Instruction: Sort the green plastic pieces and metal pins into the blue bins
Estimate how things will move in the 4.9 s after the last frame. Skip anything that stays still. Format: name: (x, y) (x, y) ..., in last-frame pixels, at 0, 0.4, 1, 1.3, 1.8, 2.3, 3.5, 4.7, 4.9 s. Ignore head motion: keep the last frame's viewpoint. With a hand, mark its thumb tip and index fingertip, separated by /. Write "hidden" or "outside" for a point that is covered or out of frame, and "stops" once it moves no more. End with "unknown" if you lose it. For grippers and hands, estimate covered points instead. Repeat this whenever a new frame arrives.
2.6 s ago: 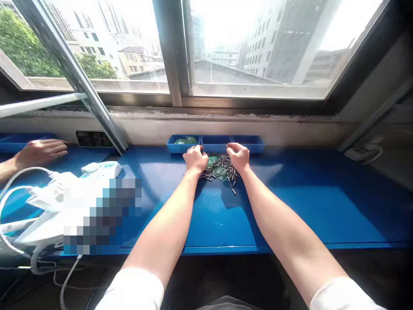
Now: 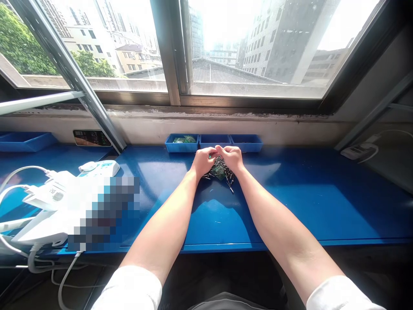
left hand: (218, 154)/(221, 153) (218, 154)/(220, 153) (205, 154)/(205, 152) (207, 155)/(207, 154) (208, 157)/(208, 155) (214, 155)/(214, 152) (213, 152)/(216, 151) (210, 154)/(203, 154) (210, 153)/(204, 153)
right hand: (217, 146)/(220, 158) (218, 148)/(216, 153) (216, 154)/(221, 141) (219, 151)/(221, 145) (216, 159)/(216, 159) (216, 151)/(213, 153) (219, 150)/(218, 151) (220, 157)/(222, 155) (219, 157)/(219, 158)

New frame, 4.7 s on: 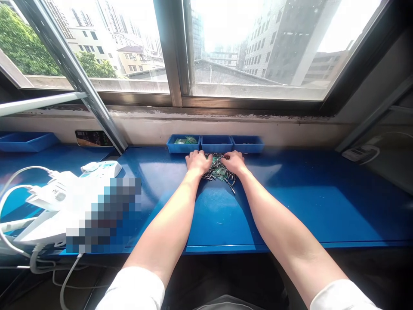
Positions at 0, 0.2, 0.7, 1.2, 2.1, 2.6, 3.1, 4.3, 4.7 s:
dark metal pin: hidden hidden (218, 158) (217, 153) (219, 151) (216, 150) (225, 144) hidden hidden
left hand: (212, 155)/(205, 155) (212, 154)/(206, 154) (212, 155)/(206, 154) (212, 156)/(207, 154) (215, 152)/(218, 152) (210, 153)/(215, 151) (204, 153)/(203, 139) (208, 154)/(210, 151) (209, 154)/(210, 151)
right hand: (222, 158)/(223, 157) (221, 158)/(220, 159) (218, 160)/(220, 157) (220, 152)/(220, 155) (222, 145)/(223, 154) (221, 149)/(219, 150) (230, 146)/(228, 145) (222, 159)/(224, 162) (223, 160)/(224, 163)

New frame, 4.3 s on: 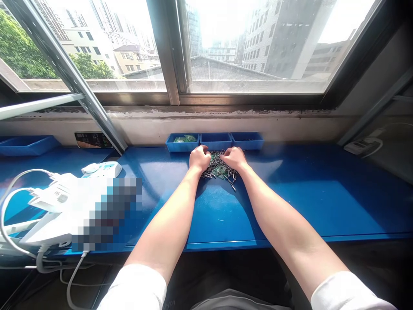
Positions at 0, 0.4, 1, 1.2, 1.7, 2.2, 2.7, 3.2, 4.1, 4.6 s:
dark metal pin: hidden hidden (218, 150) (218, 149) (220, 145) (235, 136) hidden hidden hidden hidden
left hand: (207, 152)/(209, 149) (208, 152)/(210, 149) (216, 152)/(218, 148) (216, 151)/(217, 153) (212, 147)/(213, 148) (209, 151)/(209, 149) (209, 152)/(209, 150) (210, 154)/(211, 154) stops
right hand: (222, 156)/(224, 159) (222, 157)/(224, 160) (220, 148)/(219, 156) (220, 146)/(221, 156) (226, 141)/(223, 146) (232, 142)/(236, 136) (230, 145)/(239, 134) (216, 158)/(218, 155) (217, 158)/(216, 159) (218, 157)/(218, 160)

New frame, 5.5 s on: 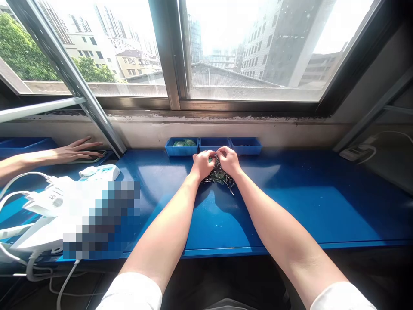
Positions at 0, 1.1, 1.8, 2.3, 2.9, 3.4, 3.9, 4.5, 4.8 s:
dark metal pin: (216, 152) (214, 153) (234, 145) hidden hidden hidden hidden hidden hidden
left hand: (215, 158)/(218, 154) (210, 155)/(214, 155) (206, 155)/(206, 149) (208, 158)/(207, 155) (210, 160)/(209, 157) (210, 159)/(209, 156) (215, 159)/(218, 155) (211, 155)/(216, 152) (212, 154)/(214, 150)
right hand: (218, 152)/(216, 154) (218, 153)/(216, 153) (236, 149)/(237, 142) (223, 157)/(223, 152) (216, 162)/(215, 163) (216, 159)/(215, 160) (217, 150)/(219, 155) (218, 149)/(221, 154) (220, 150)/(220, 154)

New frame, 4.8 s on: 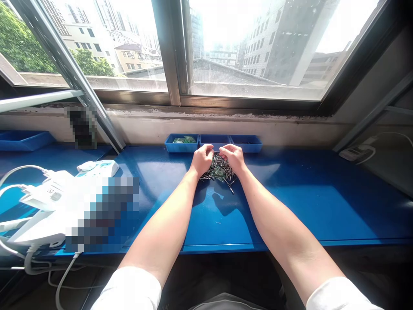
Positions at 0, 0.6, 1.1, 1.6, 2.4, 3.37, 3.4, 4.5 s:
dark metal pin: hidden hidden hidden hidden hidden (216, 151) (216, 151) (231, 143)
left hand: (212, 151)/(215, 148) (204, 152)/(205, 148) (206, 153)/(206, 149) (207, 156)/(206, 154) (209, 157)/(209, 156) (216, 154)/(220, 155) (216, 154)/(220, 156) (203, 150)/(205, 152)
right hand: (220, 148)/(220, 151) (229, 151)/(234, 140) (229, 152)/(236, 138) (214, 160)/(217, 156) (216, 159)/(214, 160) (217, 148)/(220, 150) (217, 147)/(220, 150) (234, 148)/(233, 142)

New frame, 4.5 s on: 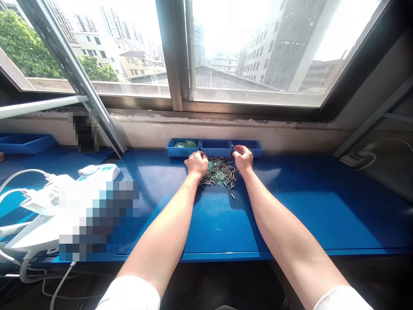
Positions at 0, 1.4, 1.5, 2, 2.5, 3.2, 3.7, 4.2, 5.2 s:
dark metal pin: hidden hidden (220, 161) (221, 155) (220, 156) (222, 150) (241, 141) hidden hidden
left hand: (204, 155)/(206, 157) (209, 162)/(207, 161) (209, 163)/(207, 161) (217, 159)/(216, 154) (220, 161)/(221, 161) (213, 157)/(212, 155) (205, 158)/(207, 156) (206, 159)/(206, 158) (209, 159)/(209, 155)
right hand: (235, 153)/(235, 147) (220, 163)/(220, 164) (221, 162)/(220, 162) (223, 152)/(226, 153) (221, 151)/(225, 154) (226, 151)/(225, 150) (236, 154)/(242, 143) (239, 155)/(245, 143) (224, 155)/(226, 156)

